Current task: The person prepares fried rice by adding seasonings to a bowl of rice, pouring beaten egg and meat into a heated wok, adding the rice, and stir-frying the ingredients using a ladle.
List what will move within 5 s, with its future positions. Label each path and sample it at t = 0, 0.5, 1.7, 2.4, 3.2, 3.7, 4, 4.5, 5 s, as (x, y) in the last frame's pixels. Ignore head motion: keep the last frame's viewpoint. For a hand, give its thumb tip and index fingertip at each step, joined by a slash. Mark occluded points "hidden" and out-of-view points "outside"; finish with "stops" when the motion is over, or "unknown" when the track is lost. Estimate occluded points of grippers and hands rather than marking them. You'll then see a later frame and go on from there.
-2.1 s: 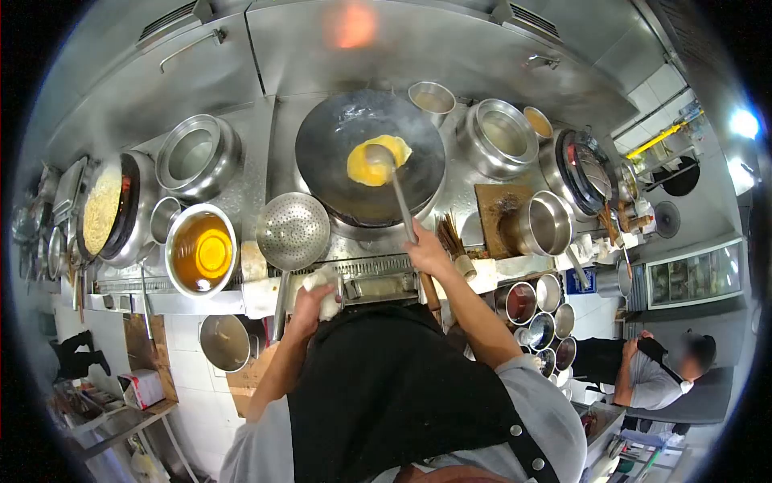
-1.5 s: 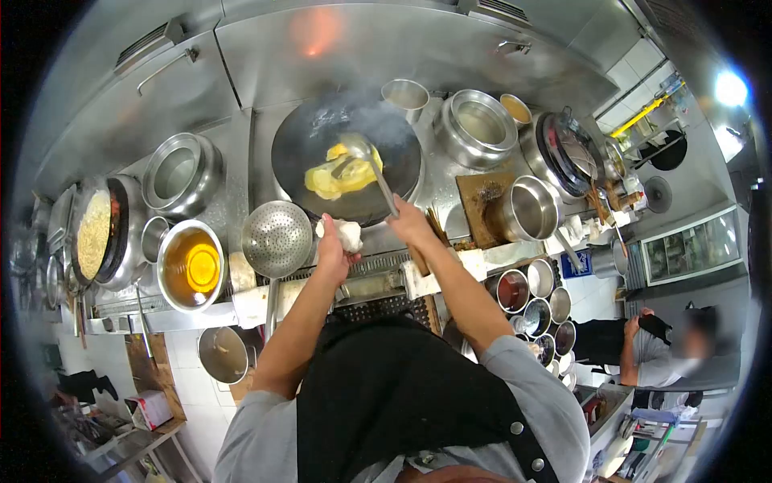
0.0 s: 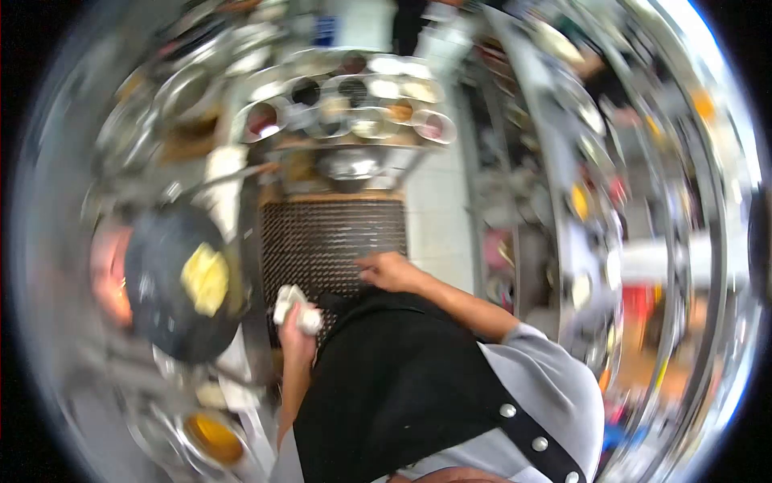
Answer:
white cloth: (297, 309) (474, 305) (607, 232) (603, 229) (605, 241) (451, 331) (284, 393) (157, 297) (132, 313)
steel meat bowl: hidden (640, 268) (626, 247) (618, 244) (623, 254) (488, 314) (315, 356) (172, 304) (151, 313)
left hand: (291, 302)/(298, 294) (478, 306)/(475, 296) (617, 240)/(604, 227) (611, 235)/(599, 222) (610, 247)/(607, 237) (464, 325)/(455, 314) (298, 376)/(268, 375) (166, 304)/(152, 297) (152, 320)/(135, 315)
right hand: (364, 273)/(359, 260) (477, 331)/(480, 313) (556, 375)/(556, 382) (552, 386)/(549, 386) (555, 384)/(555, 385) (520, 365)/(520, 360) (503, 369)/(503, 367) (452, 326)/(449, 323) (461, 337)/(461, 334)

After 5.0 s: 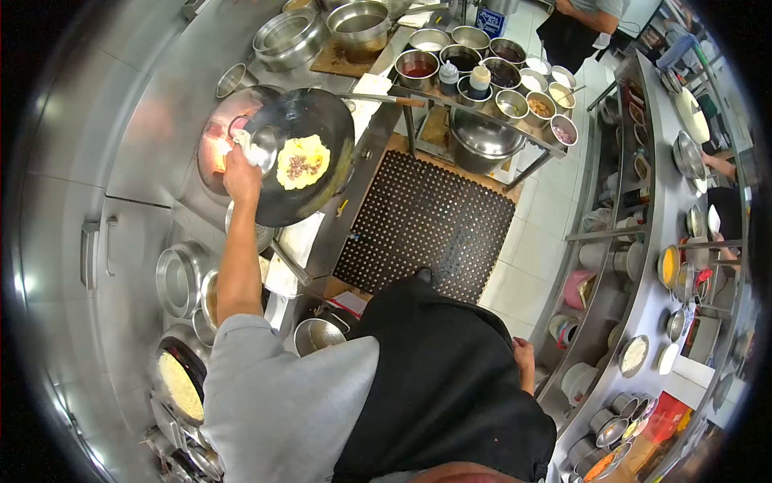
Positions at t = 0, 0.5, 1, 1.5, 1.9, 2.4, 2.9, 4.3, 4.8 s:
black wok: (293, 157) (293, 157) (293, 157) (293, 157) (293, 157) (293, 157) (293, 157) (293, 156) (268, 150)
white cloth: (239, 145) (285, 164) (626, 284) (666, 331) (665, 359) (601, 430) (591, 412) (350, 194) (305, 178)
steel meat bowl: (257, 151) (329, 126) (633, 295) (656, 347) (648, 381) (648, 381) (648, 381) hidden hidden
left hand: (253, 159)/(241, 147) (297, 151)/(273, 151) (627, 295)/(630, 285) (664, 340)/(667, 332) (660, 372)/(663, 364) (611, 425)/(609, 422) (600, 390)/(603, 387) (324, 192)/(345, 182) (296, 169)/(297, 172)
right hand: (511, 336)/(512, 335) (533, 367)/(531, 368) (536, 412)/(529, 412) (520, 439)/(513, 436) (538, 432)/(533, 430) (592, 440)/(601, 436) (599, 422)/(605, 412) (409, 98)/(401, 81) (394, 92)/(396, 90)

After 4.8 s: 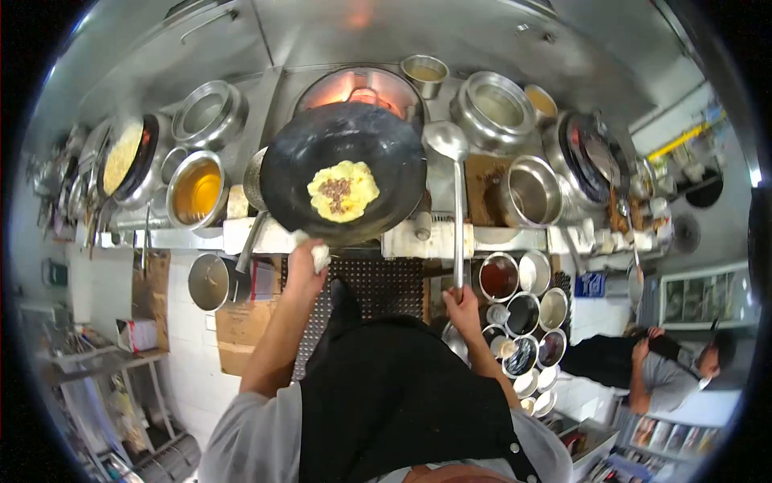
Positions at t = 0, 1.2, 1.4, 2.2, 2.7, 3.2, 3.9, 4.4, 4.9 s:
black wok: (344, 173) (335, 98) (328, 115) (313, 109) (329, 96) (327, 95) (330, 103) (338, 101) (313, 101)
long steel ladle with wooden grip: (458, 208) (365, 96) (383, 116) (408, 155) (369, 126) (345, 111) (384, 127) (401, 139) (425, 154)
white cloth: (314, 251) (318, 167) (285, 202) (275, 180) (312, 158) (310, 158) (302, 188) (310, 171) (280, 163)
left hand: (319, 237)/(317, 238) (324, 160)/(324, 161) (295, 193)/(295, 192) (284, 174)/(283, 175) (316, 149)/(319, 154) (316, 148)/(317, 154) (306, 180)/(306, 180) (314, 170)/(313, 171) (286, 158)/(287, 158)
right hand: (449, 287)/(454, 285) (381, 170)/(393, 157) (392, 185)/(400, 190) (399, 226)/(403, 236) (380, 204)/(385, 208) (374, 162)/(377, 146) (396, 188)/(401, 189) (399, 213)/(403, 216) (408, 229)/(414, 222)

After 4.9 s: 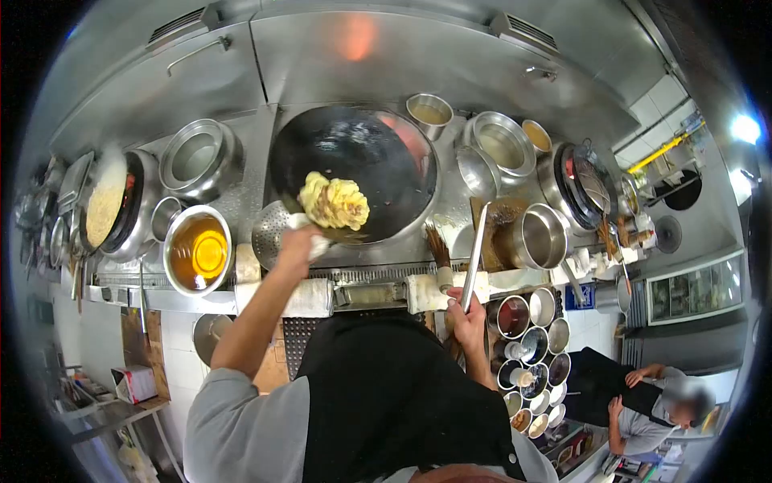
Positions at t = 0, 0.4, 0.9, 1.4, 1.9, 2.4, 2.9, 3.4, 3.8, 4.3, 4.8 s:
black wok: (352, 173) (371, 224) (367, 163) (369, 163) (344, 189) (360, 221) (382, 194) (365, 140) (369, 176) (368, 164) (369, 166)
long steel ladle with wooden grip: (479, 239) (485, 246) (459, 237) (457, 211) (418, 248) (469, 241) (474, 237) (488, 236) (486, 233) (409, 194) (433, 180)
white cloth: (309, 235) (305, 295) (346, 228) (346, 229) (300, 264) (300, 302) (332, 263) (334, 194) (328, 232) (348, 228) (345, 237)
left hand: (316, 230)/(317, 230) (314, 277)/(313, 277) (353, 218)/(351, 221) (353, 219)/(353, 220) (310, 255)/(311, 255) (308, 289)/(308, 289) (337, 256)/(336, 257) (339, 187)/(336, 187) (341, 232)/(338, 230) (354, 216)/(352, 219) (351, 227)/(350, 227)
right hand: (452, 300)/(454, 291) (460, 300)/(467, 288) (453, 298)/(460, 291) (448, 274)/(451, 266) (434, 291)/(441, 291) (455, 293)/(459, 296) (455, 295)/(458, 297) (466, 286)/(464, 287) (467, 279)/(465, 282) (414, 222)/(414, 217) (434, 223)/(444, 195)

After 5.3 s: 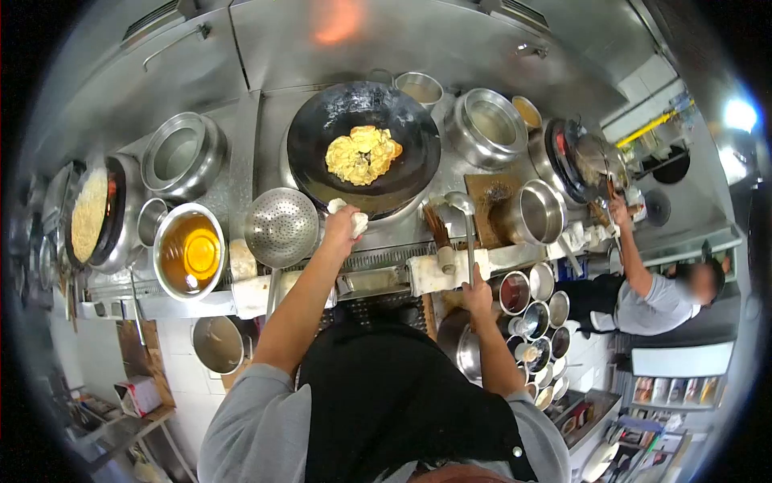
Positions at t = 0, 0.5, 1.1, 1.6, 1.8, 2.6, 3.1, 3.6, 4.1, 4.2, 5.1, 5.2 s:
black wok: (363, 151) (370, 226) (377, 252) stops
long steel ladle with wooden grip: (470, 248) (460, 260) stops
white cloth: (350, 217) (364, 323) (419, 437) outside outside (321, 279) (355, 214) (339, 294) outside outside (273, 381) (265, 389)
steel rice bowl: hidden hidden outside outside outside (386, 319) (387, 238) (408, 305) outside outside outside outside
left hand: (355, 205)/(355, 208) (372, 310)/(372, 311) (430, 439)/(431, 434) outside outside (344, 304)/(338, 272) (356, 227)/(357, 205) (366, 304)/(365, 272) outside outside (280, 387)/(282, 383) (272, 390)/(274, 386)
right hand: (466, 280)/(478, 259) (445, 333)/(450, 322) outside outside outside (424, 424)/(414, 427) (438, 419)/(429, 415) (438, 389)/(441, 379) outside outside outside outside

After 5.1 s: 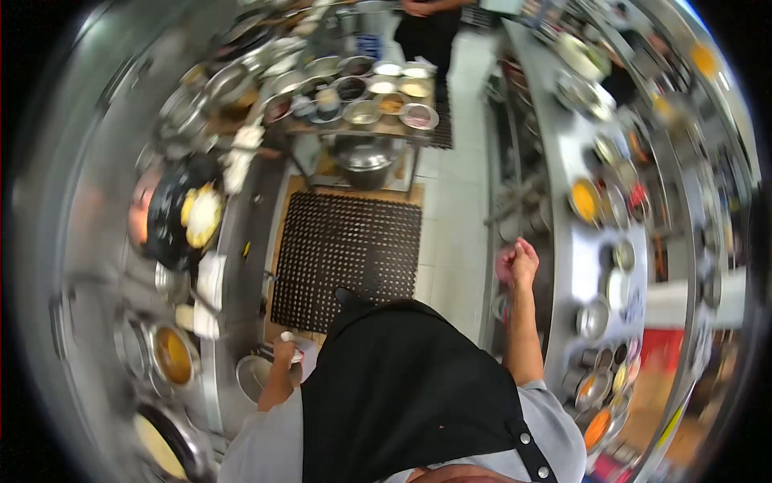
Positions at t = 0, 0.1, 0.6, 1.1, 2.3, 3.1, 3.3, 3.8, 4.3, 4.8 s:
black wok: (187, 211) (187, 211) (187, 211) (187, 211) (187, 211) (187, 211) (187, 211) (187, 211) (188, 210) (147, 210)
long steel ladle with wooden grip: (241, 149) (241, 149) (241, 149) (241, 149) (241, 149) (241, 149) (241, 149) (241, 149) (244, 153) (168, 144)
white cloth: (291, 347) (303, 360) (274, 337) hidden (310, 346) (315, 355) (286, 325) (236, 233) (222, 223) (160, 232)
squeeze bottle of dark sauce with tan cap: (327, 100) (327, 100) (327, 100) (327, 100) (223, 165) (251, 152) (306, 101) (321, 104) (321, 104) hidden
left hand: (298, 343)/(298, 340) (304, 354)/(304, 350) (280, 334)/(278, 336) (297, 327)/(298, 333) (303, 337)/(306, 338) (321, 347)/(320, 348) (287, 315)/(285, 315) (218, 236)/(232, 228) (213, 217)/(217, 218) (156, 224)/(158, 225)
right hand: (515, 241)/(512, 238) (465, 198)/(463, 191) (212, 164)/(204, 158) (350, 151)/(355, 140) (223, 166)/(209, 154) (235, 153)/(235, 132) (286, 106)/(295, 87) (319, 117)/(320, 109) (255, 159)/(258, 151) (159, 125)/(154, 135)

